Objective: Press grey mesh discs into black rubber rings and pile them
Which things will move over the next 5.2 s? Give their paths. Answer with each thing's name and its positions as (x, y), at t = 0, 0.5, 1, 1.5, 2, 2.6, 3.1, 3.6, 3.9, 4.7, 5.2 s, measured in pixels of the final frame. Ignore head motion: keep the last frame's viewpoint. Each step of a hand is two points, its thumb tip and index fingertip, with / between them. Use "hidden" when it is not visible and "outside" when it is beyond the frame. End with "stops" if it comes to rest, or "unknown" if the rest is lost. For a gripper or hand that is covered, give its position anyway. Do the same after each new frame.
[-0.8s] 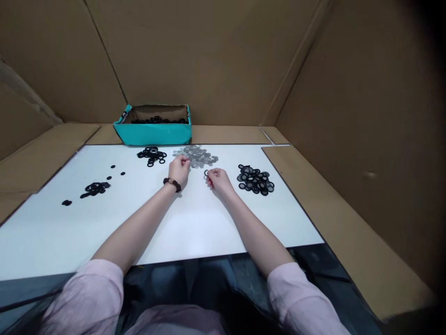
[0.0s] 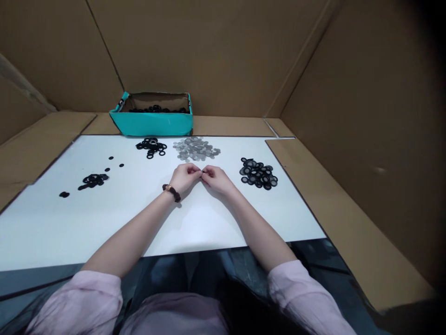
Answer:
black rubber ring: (202, 172) (205, 172) (201, 175) (201, 182) (202, 175) (201, 174) (201, 179) (203, 176) (203, 181) (203, 172) (203, 173)
grey mesh disc: (201, 172) (204, 173) (201, 176) (201, 183) (202, 176) (201, 175) (201, 180) (203, 176) (203, 182) (203, 172) (203, 173)
left hand: (201, 173)/(200, 174) (202, 171)/(199, 176) (198, 172)/(198, 178) (201, 181)/(198, 186) (201, 174)/(199, 178) (200, 175)/(198, 179) (200, 180)/(196, 185) (202, 176)/(196, 180) (202, 182)/(195, 185) (202, 174)/(200, 176) (201, 177)/(199, 179)

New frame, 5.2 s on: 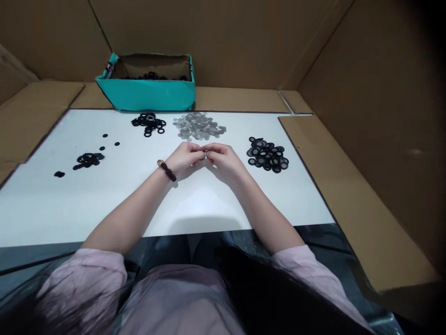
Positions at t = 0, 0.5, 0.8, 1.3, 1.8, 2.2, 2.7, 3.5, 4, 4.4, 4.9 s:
black rubber ring: (206, 154) (203, 154) (206, 160) (204, 164) (269, 156) hidden hidden hidden hidden hidden hidden
grey mesh disc: (206, 154) (206, 157) (206, 160) (204, 164) hidden hidden hidden hidden hidden hidden hidden
black rubber ring: hidden hidden hidden hidden hidden (181, 130) (206, 147) (207, 144) (205, 147) (206, 153) (204, 153)
grey mesh disc: hidden hidden hidden hidden hidden hidden hidden (185, 127) (201, 144) (205, 153) (204, 154)
left hand: (204, 158)/(201, 159) (205, 158)/(203, 158) (207, 163)/(201, 163) (206, 167)/(203, 170) (147, 136)/(148, 136) (179, 136)/(181, 130) (186, 133)/(188, 131) (183, 130)/(188, 128) (199, 148)/(203, 143) (203, 154)/(203, 156) (202, 154)/(203, 158)
right hand: (206, 156)/(201, 151) (204, 158)/(200, 151) (204, 158)/(202, 156) (207, 163)/(200, 161) (270, 158)/(268, 157) (212, 142)/(213, 144) (202, 143)/(208, 150) (203, 145)/(208, 149) (201, 149)/(205, 151) (203, 158)/(207, 160) (205, 154)/(207, 157)

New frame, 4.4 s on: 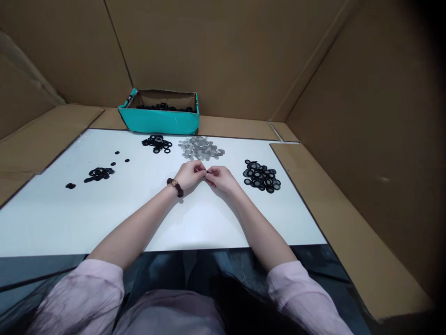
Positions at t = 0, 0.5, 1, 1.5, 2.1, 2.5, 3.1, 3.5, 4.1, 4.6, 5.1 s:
black rubber ring: (207, 172) (206, 172) (205, 172) (204, 172) (204, 170) (202, 185) (203, 181) (203, 174) (205, 178) (204, 172) (204, 168)
grey mesh disc: (206, 172) (205, 173) (204, 172) (204, 173) (203, 171) (202, 185) (203, 181) (203, 174) (205, 179) (204, 173) (204, 169)
left hand: (205, 172)/(204, 174) (203, 172)/(204, 176) (201, 168)/(203, 172) (203, 170)/(201, 175) (203, 170)/(199, 174) (203, 187)/(198, 189) (204, 181)/(199, 184) (203, 175)/(198, 177) (204, 178)/(200, 182) (201, 174)/(200, 177) (203, 170)/(200, 174)
right hand: (204, 176)/(207, 178) (206, 173)/(207, 175) (201, 171)/(207, 176) (201, 167)/(207, 176) (203, 169)/(209, 175) (201, 183)/(211, 186) (198, 174)/(208, 182) (201, 170)/(208, 178) (200, 172)/(211, 182) (203, 171)/(207, 175) (204, 170)/(205, 166)

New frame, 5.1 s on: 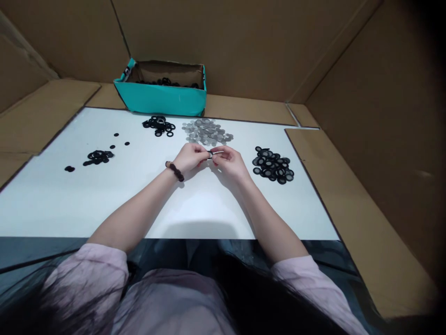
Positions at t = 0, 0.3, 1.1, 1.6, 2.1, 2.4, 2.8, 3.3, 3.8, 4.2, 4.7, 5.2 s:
black rubber ring: (210, 154) (211, 151) (212, 158) (212, 169) (214, 167) (220, 162) (261, 157) hidden hidden hidden hidden hidden
grey mesh disc: (210, 155) (210, 152) (212, 163) (212, 169) (214, 167) (220, 162) (261, 157) hidden hidden hidden hidden hidden
black rubber ring: hidden hidden hidden hidden hidden hidden hidden (155, 127) (223, 153) (220, 154) (217, 152) (217, 156)
left hand: (208, 157)/(206, 161) (209, 156)/(207, 159) (212, 162)/(206, 163) (213, 174)/(210, 174) (215, 170)/(213, 172) (163, 131)/(166, 131) (160, 135)/(161, 130) (159, 131)/(155, 121) (205, 144)/(206, 137) (193, 135)/(193, 137) (217, 153)/(216, 152) (217, 154)/(219, 155)
right hand: (210, 157)/(211, 152) (209, 155)/(209, 151) (215, 164)/(211, 156) (213, 171)/(208, 168) (213, 165)/(210, 165) (220, 158)/(216, 158) (265, 158)/(264, 159) (227, 151)/(226, 153) (219, 145)/(223, 154) (219, 147)/(222, 154) (216, 152)/(217, 158) (215, 160)/(218, 163)

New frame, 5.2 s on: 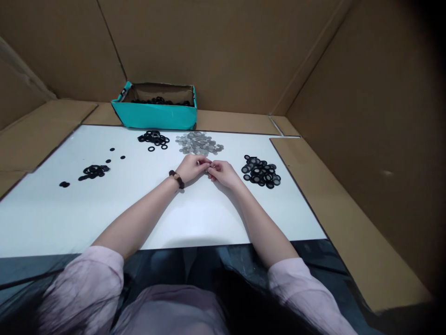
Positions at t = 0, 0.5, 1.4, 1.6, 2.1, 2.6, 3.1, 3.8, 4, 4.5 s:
black rubber ring: (210, 166) (210, 166) (210, 168) (210, 167) (210, 169) (206, 180) (210, 169) (207, 171) (208, 169) (208, 175)
grey mesh disc: (209, 166) (209, 167) (209, 169) (210, 168) (210, 170) (206, 180) (210, 170) (207, 172) (208, 170) (208, 175)
left hand: (209, 164)/(211, 165) (208, 165)/(206, 167) (208, 165)/(208, 170) (208, 166)/(208, 172) (209, 169)/(208, 173) (206, 180)/(202, 182) (208, 170)/(201, 172) (206, 172)/(202, 173) (206, 170)/(199, 170) (209, 177)/(201, 178)

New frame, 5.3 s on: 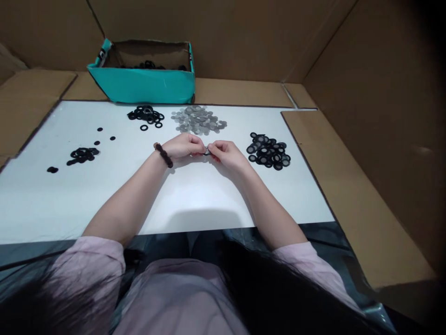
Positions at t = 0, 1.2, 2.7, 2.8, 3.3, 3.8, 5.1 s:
black rubber ring: (206, 151) (210, 142) (208, 144) (209, 144) (210, 144) (211, 151) hidden
grey mesh disc: (206, 152) (210, 142) (208, 144) (209, 144) (210, 144) (211, 151) hidden
black rubber ring: (144, 128) (144, 128) (144, 128) (144, 128) (144, 128) (144, 128) (209, 140)
left hand: (205, 153)/(202, 154) (208, 142)/(205, 145) (209, 145)/(203, 148) (210, 149)/(203, 151) (211, 149)/(206, 152) (214, 154)/(208, 157) (203, 136)/(200, 140)
right hand: (204, 145)/(213, 155) (208, 143)/(213, 142) (205, 143)/(210, 139) (206, 146)/(208, 142) (209, 145)/(208, 141) (210, 150)/(209, 149) (208, 139)/(209, 142)

